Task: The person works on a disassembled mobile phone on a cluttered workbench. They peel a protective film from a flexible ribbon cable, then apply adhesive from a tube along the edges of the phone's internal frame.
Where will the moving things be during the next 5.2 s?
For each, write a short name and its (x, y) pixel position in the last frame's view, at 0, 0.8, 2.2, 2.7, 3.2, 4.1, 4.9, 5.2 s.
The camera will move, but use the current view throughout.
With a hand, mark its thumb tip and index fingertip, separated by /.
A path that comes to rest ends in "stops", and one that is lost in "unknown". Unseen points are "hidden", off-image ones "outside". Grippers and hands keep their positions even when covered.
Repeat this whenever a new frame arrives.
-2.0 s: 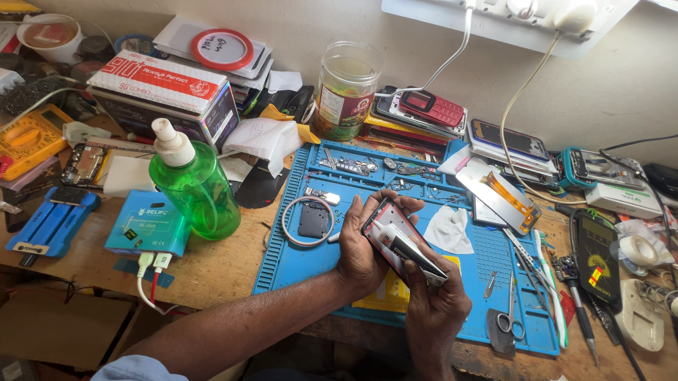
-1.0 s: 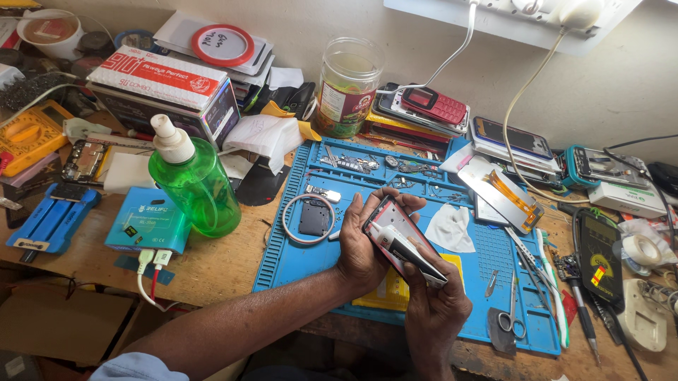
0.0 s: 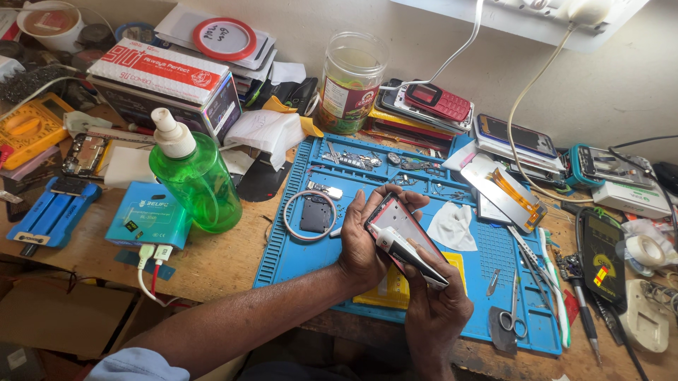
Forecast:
black and white glue tube: (412, 257) (411, 262) (413, 259) (413, 265) (414, 266) (416, 272) stops
right hand: (406, 269)/(420, 253) (406, 271)/(417, 256) (408, 270)/(419, 253) (408, 275)/(418, 260) (409, 278)/(420, 262) (413, 283)/(424, 268) stops

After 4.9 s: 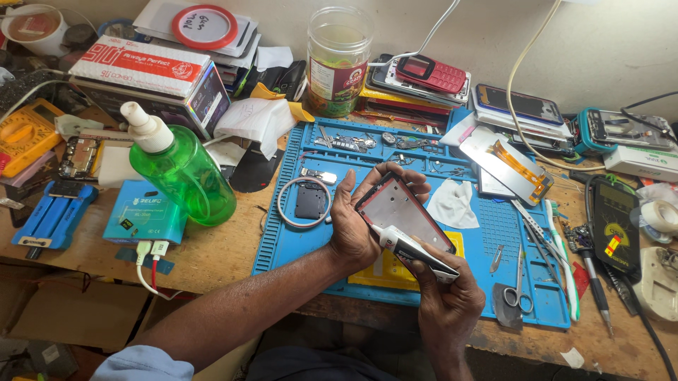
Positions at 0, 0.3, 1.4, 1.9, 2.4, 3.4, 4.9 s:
black and white glue tube: (417, 254) (418, 255) (424, 261) (429, 268) (436, 275) (448, 288) (460, 299)
right hand: (414, 265)/(424, 248) (415, 266)/(425, 248) (424, 273)/(432, 255) (428, 279)/(438, 261) (436, 287)/(444, 270) (448, 298)/(455, 282) (461, 310)/(468, 293)

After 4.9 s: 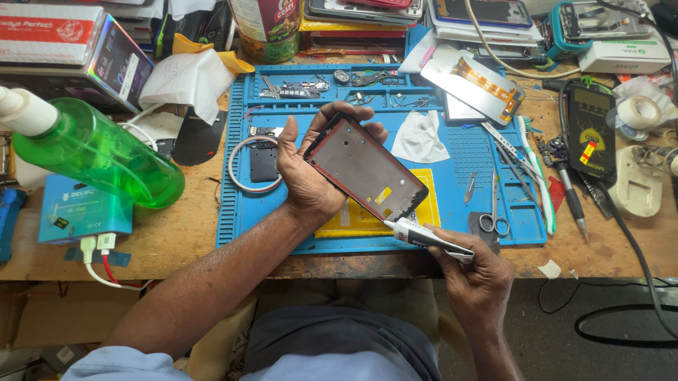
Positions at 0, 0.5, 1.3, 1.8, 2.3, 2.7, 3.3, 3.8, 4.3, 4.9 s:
red-edged phone frame: (366, 170) (363, 170) (357, 171) (352, 168) (352, 167) (351, 167) (351, 168) (366, 196) (360, 179) (361, 180)
black and white glue tube: (431, 239) (437, 243) (433, 244) (441, 242) (435, 242) (435, 241) (429, 242) (451, 196) (397, 130) (393, 133)
left hand: (286, 114)/(345, 112) (285, 113)/(342, 112) (286, 115)/(341, 113) (279, 114)/(336, 109) (279, 114)/(336, 108) (280, 114)/(337, 108) (282, 113)/(339, 111) (297, 135)/(352, 128) (287, 117)/(340, 113) (288, 119)/(340, 115)
right hand: (433, 249)/(437, 231) (438, 252)/(440, 236) (435, 255)/(438, 237) (442, 253)/(448, 236) (436, 254)/(442, 236) (436, 253)/(442, 235) (442, 252)/(437, 233) (459, 200)/(458, 182) (399, 144)/(400, 123) (394, 145)/(394, 126)

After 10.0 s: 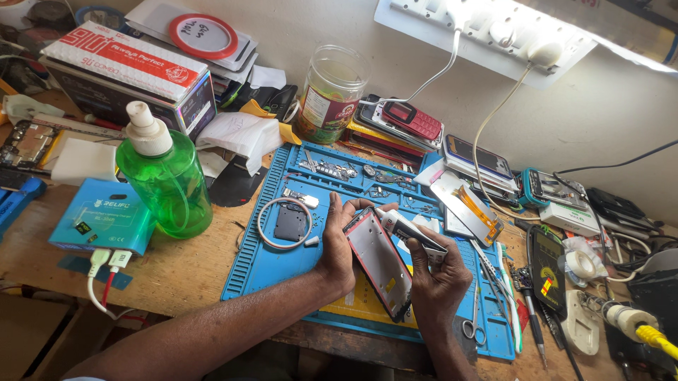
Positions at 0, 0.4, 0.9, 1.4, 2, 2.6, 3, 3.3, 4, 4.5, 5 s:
black and white glue tube: (413, 234) (412, 235) (402, 241) (399, 243) (399, 247) (399, 250) (400, 254) (404, 258) (409, 269) (414, 279) (420, 285)
right hand: (411, 244)/(420, 231) (409, 244)/(418, 231) (396, 250)/(410, 238) (394, 253)/(409, 241) (394, 256)/(407, 245) (395, 261)/(406, 249) (398, 266)/(408, 253) (401, 270)/(411, 257) (407, 279)/(418, 266) (413, 290)/(423, 278) (422, 300)/(430, 285)

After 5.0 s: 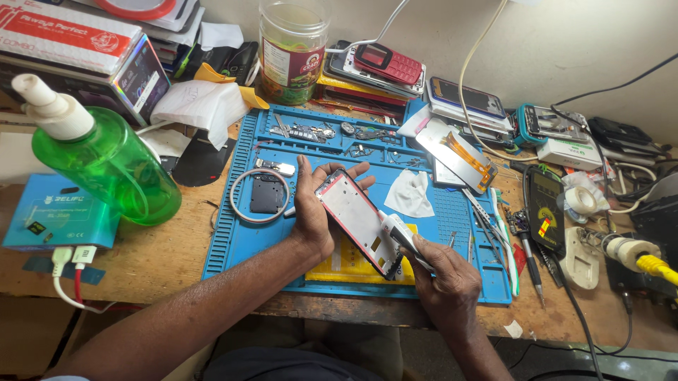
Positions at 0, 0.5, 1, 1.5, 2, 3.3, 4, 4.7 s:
black and white glue tube: (407, 241) (415, 248) (421, 257) (430, 267) (434, 272) (459, 268) (437, 256) (435, 257)
left hand: (299, 157)/(344, 171) (300, 158)/(344, 171) (299, 157)/(343, 172) (300, 157)/(345, 172) (299, 157)/(344, 170) (281, 158)/(333, 163) (281, 165)/(330, 164) (284, 165)/(333, 164)
right hand: (410, 255)/(416, 240) (417, 262)/(424, 247) (422, 270)/(431, 256) (429, 280)/(437, 265) (433, 286)/(444, 272) (459, 277)/(464, 267) (434, 262)/(444, 250) (431, 263)/(443, 250)

